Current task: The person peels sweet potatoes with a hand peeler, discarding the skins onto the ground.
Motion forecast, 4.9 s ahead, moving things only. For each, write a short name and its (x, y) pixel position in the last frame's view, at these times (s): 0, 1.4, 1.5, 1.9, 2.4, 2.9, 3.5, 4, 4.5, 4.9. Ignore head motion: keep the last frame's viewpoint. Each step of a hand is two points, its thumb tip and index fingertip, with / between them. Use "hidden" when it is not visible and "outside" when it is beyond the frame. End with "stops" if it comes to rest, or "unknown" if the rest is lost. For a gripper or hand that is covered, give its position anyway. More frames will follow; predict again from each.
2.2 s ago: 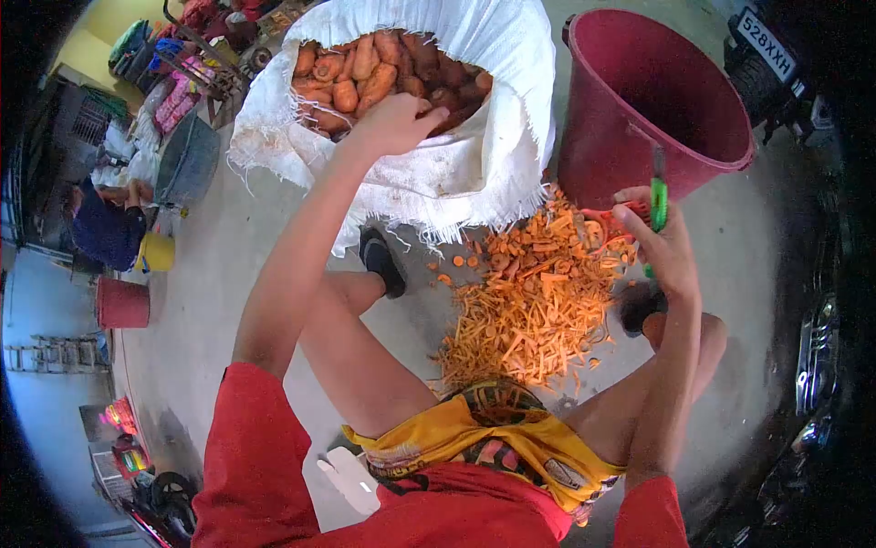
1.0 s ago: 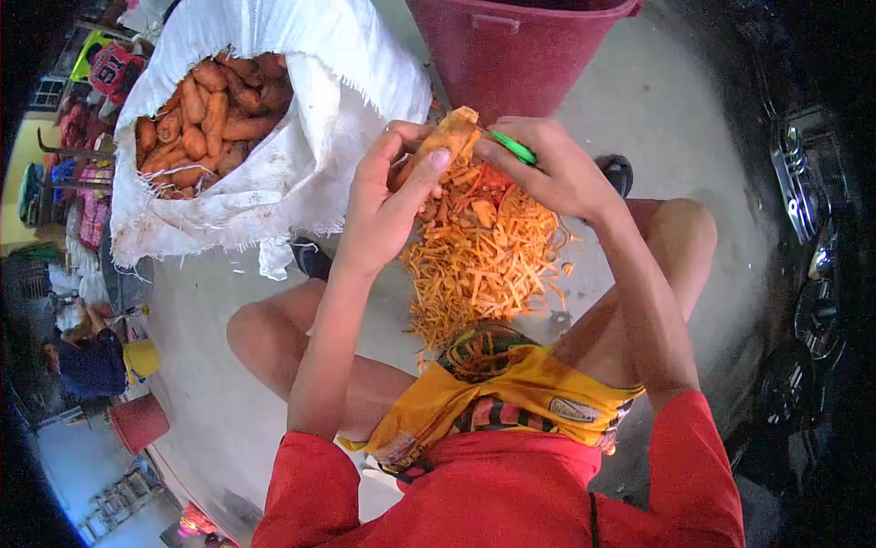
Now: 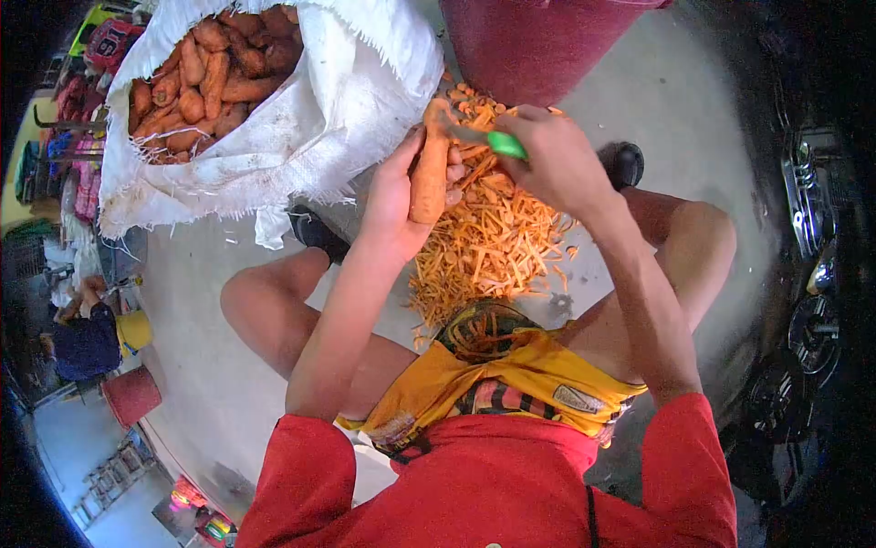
green-handled knife: (495, 141) (577, 72) (574, 84) (567, 97) (537, 122) (592, 59) (583, 72) (699, 111) (683, 102) (618, 81)
orange plastic peeler: hidden (518, 87) (514, 101) (498, 119) (485, 145) (535, 77) (515, 98) (700, 92) (638, 70) (540, 112)
long orange sweet potato: (431, 164) (441, 183) (440, 182) (436, 185) (438, 194) (449, 203) (495, 193) (532, 214) (548, 192) (469, 131)
left hand: (416, 130)/(445, 128) (431, 138)/(462, 138) (429, 136)/(461, 133) (432, 130)/(457, 133) (430, 144)/(451, 140) (448, 142)/(465, 136) (402, 139)/(422, 122) (532, 225)/(525, 207) (550, 188)/(547, 180) (445, 93)/(490, 96)
right hand: (510, 152)/(510, 130) (500, 79)/(516, 63) (499, 81)/(520, 65) (478, 107)/(499, 78) (461, 139)/(475, 114) (516, 61)/(533, 47) (501, 79)/(522, 60) (722, 39)/(708, 32) (684, 22)/(684, 22) (521, 105)/(542, 39)

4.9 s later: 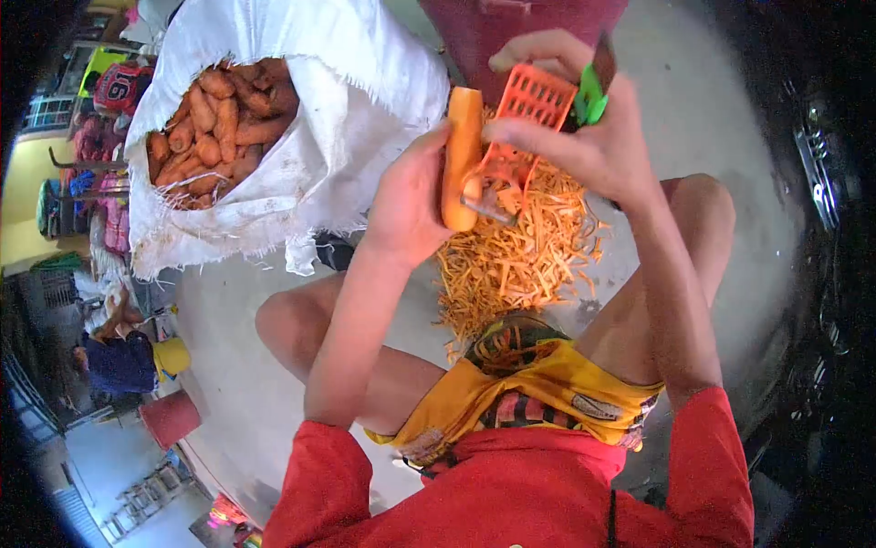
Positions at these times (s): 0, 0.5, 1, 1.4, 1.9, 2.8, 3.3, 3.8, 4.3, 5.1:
green-handled knife: (593, 90) (514, 162) (501, 173) (518, 157) (511, 126) (508, 157) (551, 67) (597, 26) (584, 44) (509, 167)
orange plastic peeler: (517, 137) (450, 194) (437, 204) (450, 194) (445, 178) (440, 197) (487, 100) (514, 64) (513, 78) (439, 205)
long orange sweet potato: (463, 159) (441, 177) (437, 181) (433, 187) (432, 185) (425, 202) (434, 200) (446, 208) (442, 214) (426, 216)
left hand: (434, 125)/(479, 120) (419, 142)/(442, 115) (412, 141)/(437, 126) (415, 147)/(443, 129) (405, 148)/(439, 133) (411, 145)/(444, 133) (416, 151)/(449, 137) (433, 155)/(458, 141) (433, 167)/(457, 155) (406, 157)/(442, 140)
right hand: (498, 133)/(510, 60) (441, 204)/(433, 151) (426, 184)/(428, 162) (447, 161)/(446, 113) (435, 169)/(438, 129) (434, 152)/(439, 116) (463, 100)/(474, 70) (505, 35)/(521, 15) (502, 53)/(515, 39) (421, 217)/(424, 165)

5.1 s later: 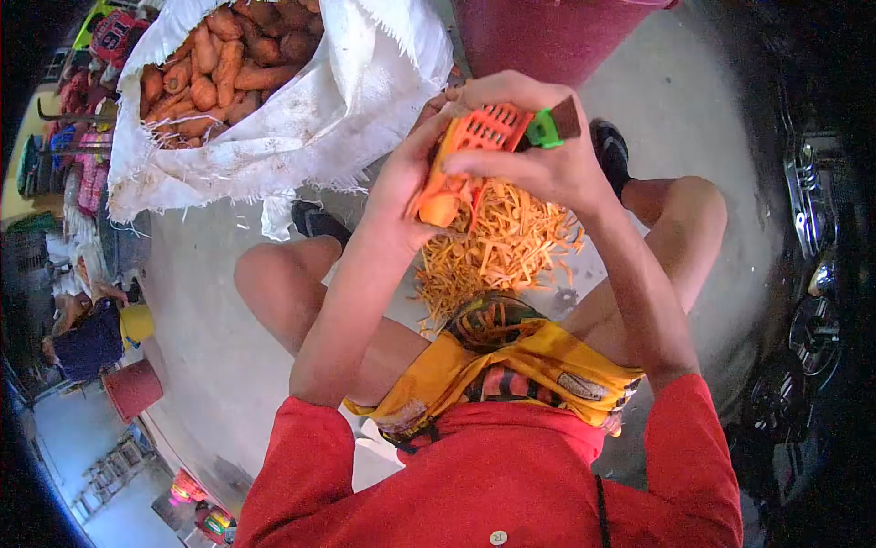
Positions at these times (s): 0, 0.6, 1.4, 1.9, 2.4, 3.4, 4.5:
green-handled knife: (549, 127) (601, 44) (593, 39) (597, 42) (592, 63) (585, 45) (556, 128)
orange plastic peeler: (474, 153) (529, 53) (523, 54) (519, 59) (511, 85) (521, 66) (559, 172)
long orange sweet potato: (443, 171) (451, 165) (447, 167) (447, 163) (438, 164) (448, 172) (451, 131)
left hand: (432, 110)/(470, 99) (444, 107)/(470, 107) (439, 107)/(468, 107) (439, 112)/(470, 110) (430, 103)/(464, 101) (445, 112)/(474, 105) (481, 155)/(479, 130)
right hand: (454, 163)/(463, 112) (517, 37)/(535, 21) (505, 46)/(516, 26) (505, 48)/(521, 21) (491, 79)/(506, 44) (494, 65)/(510, 24) (542, 147)/(553, 125)

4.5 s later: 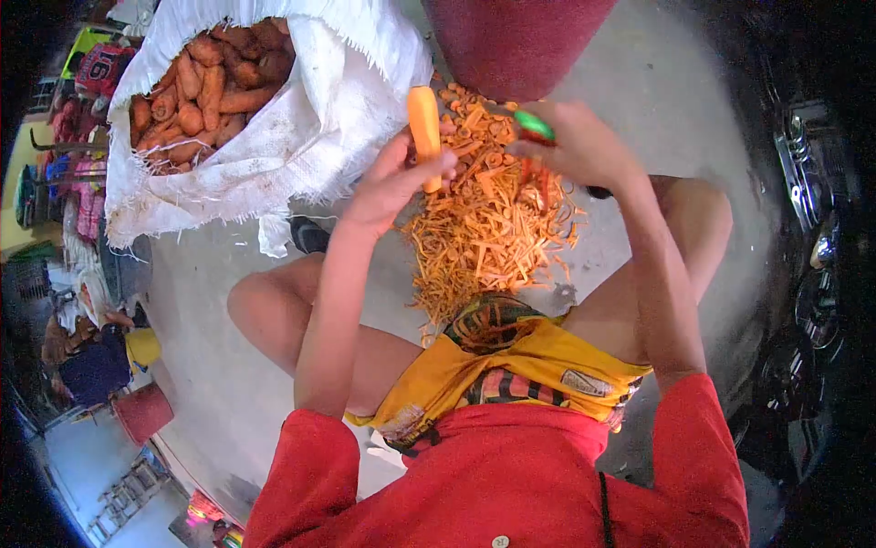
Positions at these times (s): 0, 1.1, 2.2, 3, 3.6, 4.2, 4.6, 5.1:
green-handled knife: (530, 123) (508, 112) (537, 137) (537, 128) (520, 126) (495, 125) (482, 134) (463, 146)
orange plastic peeler: (537, 167) (515, 161) hidden hidden (516, 165) (500, 180) (512, 140) (479, 160)
long orange sweet potato: (426, 137) (446, 146) hidden hidden hidden hidden hidden hidden
stubby orange sweet potato: hidden hidden hidden (166, 85) (459, 132) (434, 136) (424, 151) (449, 185)
left hand: (456, 158)/(454, 133) (462, 159)/(462, 147) (209, 89)/(183, 109) (147, 82)/(150, 74) (477, 133)/(454, 104) (460, 142)/(430, 125) (426, 108)/(421, 113) (490, 143)/(478, 126)
right hand: (517, 144)/(527, 121) (500, 134)/(509, 122) (540, 163)/(553, 139) (538, 157)/(548, 127) (496, 152)/(487, 114) (476, 144)/(486, 132) (506, 88)/(518, 113) (481, 105)/(484, 102)

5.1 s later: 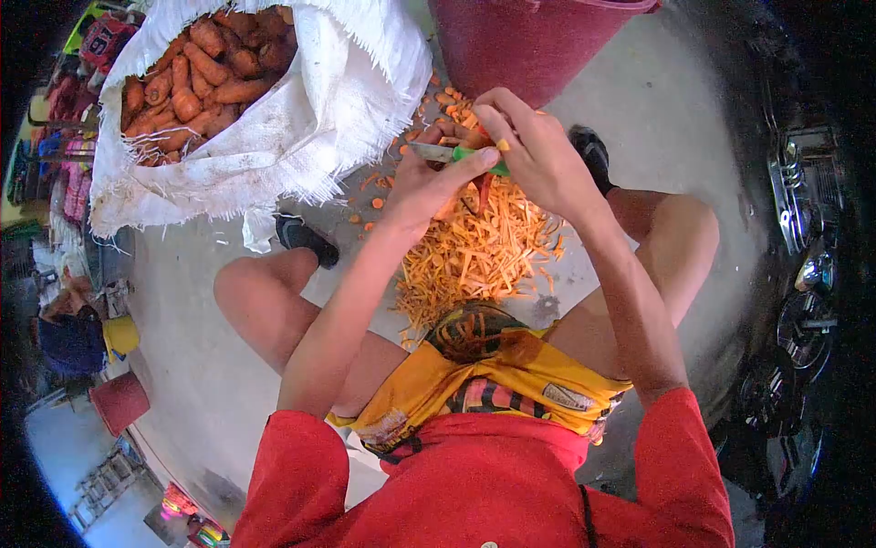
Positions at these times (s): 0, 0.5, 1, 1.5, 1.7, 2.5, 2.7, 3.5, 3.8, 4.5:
green-handled knife: (463, 156) (484, 147) (476, 150) (471, 148) (462, 154) (542, 77) (549, 78) (514, 128) (558, 70) (584, 47)
orange plastic peeler: (478, 171) (482, 160) (475, 166) (471, 164) (470, 167) (499, 119) (493, 102) (459, 166) (497, 98) (517, 69)
stubby orange sweet potato: (445, 195) (442, 175) (434, 183) (432, 182) (437, 191) (428, 152) (433, 158) (443, 173) (443, 162) (448, 162)
left hand: (491, 155)/(479, 136) (464, 137)/(464, 135) (452, 140)/(456, 134) (449, 137)/(453, 132) (465, 142)/(462, 128) (422, 109)/(446, 115) (423, 111)/(452, 116) (433, 116)/(463, 116) (427, 120)/(454, 116) (443, 117)/(468, 118)
right hand: (485, 116)/(488, 112) (468, 192)/(449, 178) (503, 283)/(482, 238) (468, 229)/(455, 182) (474, 130)/(477, 101) (496, 107)/(492, 84) (507, 79)/(502, 58) (450, 157)/(468, 110) (478, 82)/(502, 57) (516, 38)/(533, 29)

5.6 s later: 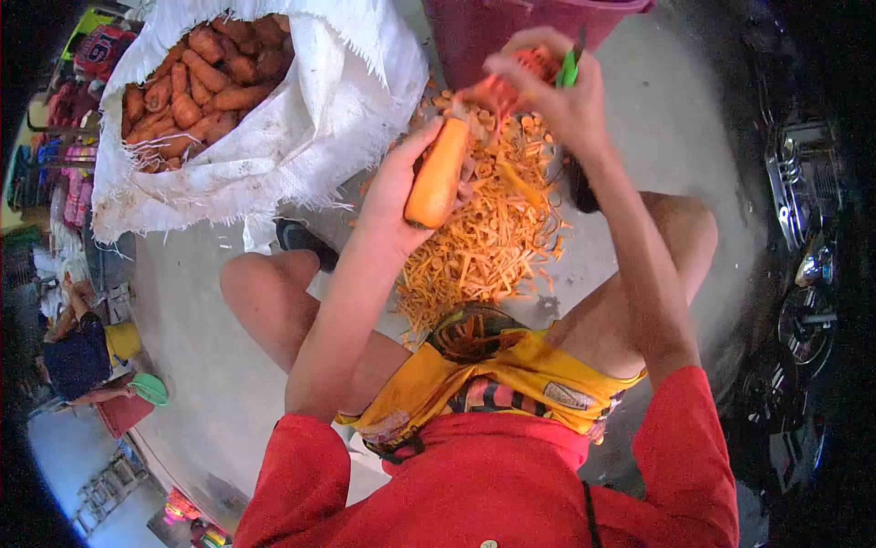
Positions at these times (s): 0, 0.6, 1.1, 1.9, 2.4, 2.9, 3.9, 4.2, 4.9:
green-handled knife: (569, 66) (548, 83) (516, 93) (571, 69) (587, 63) (525, 141) (522, 134) (560, 90) (552, 103)
orange plastic peeler: (506, 84) (492, 99) (454, 138) (514, 84) (520, 85) (461, 164) (465, 164) (497, 112) (489, 118)
stubby orange sweet potato: (438, 171) (442, 176) (435, 167) (451, 169) (460, 173) (443, 180) stops
left hand: (429, 125)/(456, 129) (432, 129)/(458, 134) (420, 119)/(447, 116) (434, 129)/(460, 125) (456, 126)/(485, 127) (434, 118)/(460, 121) (436, 120)/(459, 124) (434, 128)/(459, 128) (431, 125)/(458, 124)
right hand: (492, 68)/(504, 57) (479, 94)/(489, 71) (446, 118)/(459, 91) (498, 69)/(520, 52) (500, 69)/(508, 58) (453, 155)/(458, 125) (447, 154)/(457, 122) (471, 104)/(491, 80) (479, 96)/(499, 69)

